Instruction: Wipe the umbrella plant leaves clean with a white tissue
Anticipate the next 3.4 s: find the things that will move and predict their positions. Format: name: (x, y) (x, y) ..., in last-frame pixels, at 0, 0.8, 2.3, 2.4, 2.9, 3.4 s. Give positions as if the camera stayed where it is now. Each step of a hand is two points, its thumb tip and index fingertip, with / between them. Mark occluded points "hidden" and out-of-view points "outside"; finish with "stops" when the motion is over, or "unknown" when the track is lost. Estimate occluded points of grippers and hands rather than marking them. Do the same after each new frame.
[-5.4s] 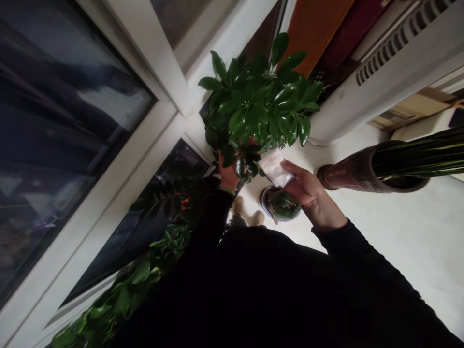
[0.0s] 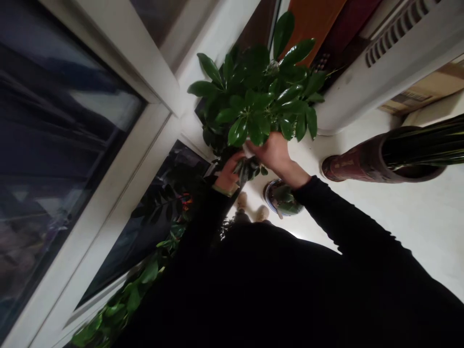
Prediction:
white tissue: (248, 149) hidden (253, 202) (254, 202) (279, 200) (261, 201)
right hand: (249, 142)/(254, 141) (273, 137)/(277, 133) (252, 197)/(250, 192) (253, 197)/(252, 193) (278, 194)/(278, 192) (262, 199)/(263, 195)

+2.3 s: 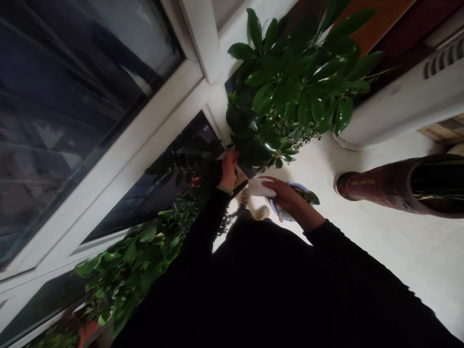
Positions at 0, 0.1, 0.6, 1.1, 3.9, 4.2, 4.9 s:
white tissue: (260, 188) (261, 188) (287, 193) (269, 190) (264, 156) (255, 158) (254, 175)
left hand: (231, 154)/(235, 150) (231, 153)/(236, 150) (230, 156)/(236, 156) (260, 181)/(262, 179) unknown
right hand: (261, 182)/(260, 178) (262, 183)/(261, 180) (287, 186)/(288, 185) (270, 187)/(272, 184) (262, 154)/(259, 150) (252, 164)/(248, 155) (253, 177)/(247, 165)

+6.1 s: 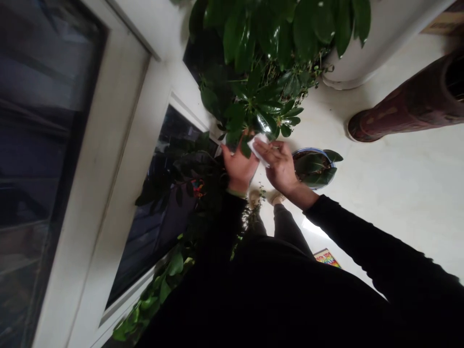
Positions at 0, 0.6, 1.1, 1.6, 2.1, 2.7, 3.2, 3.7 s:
white tissue: (259, 148) (265, 144) (264, 172) (278, 145) (255, 135) (271, 161) (252, 138) (278, 150)
right hand: (262, 156)/(249, 144) (270, 155)/(258, 139) (265, 174)/(258, 161) (281, 146)/(273, 137) (262, 142)/(246, 132) (276, 165)/(264, 151) (259, 144)/(244, 136) (280, 150)/(268, 140)

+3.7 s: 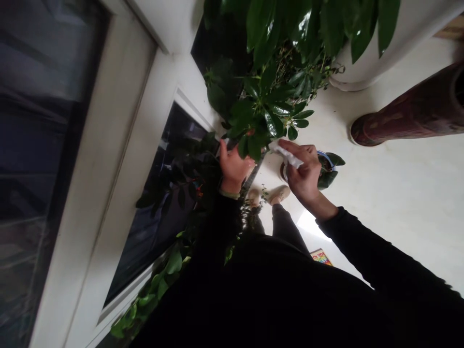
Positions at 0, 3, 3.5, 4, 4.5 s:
white tissue: (285, 155) (258, 138) (276, 128) (259, 133) (268, 142)
left hand: (220, 137)/(249, 129) (244, 136)/(253, 126) (245, 135)/(254, 131) stops
right hand: (287, 154)/(275, 144) (261, 140)/(247, 133) (279, 127)/(266, 119) (262, 131)/(251, 121) (273, 140)/(260, 133)

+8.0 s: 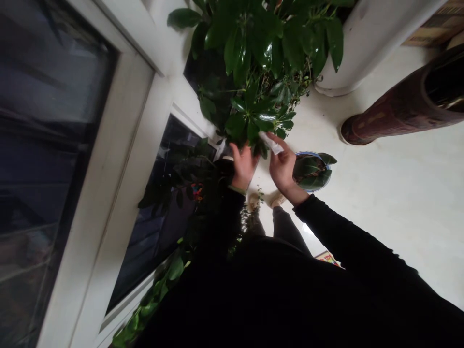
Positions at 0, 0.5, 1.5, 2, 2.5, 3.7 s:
white tissue: (270, 143) (266, 146) (263, 128) (266, 138) (281, 132) hidden
left hand: (230, 142)/(257, 136) (229, 141)/(255, 134) (234, 134)/(256, 130) (231, 134)/(256, 130) (235, 133)/(256, 130) (235, 133)/(254, 128)
right hand: (269, 146)/(264, 135) (266, 146)/(260, 139) (264, 130)/(255, 122) (268, 140)/(259, 130) (277, 131)/(271, 126) unknown

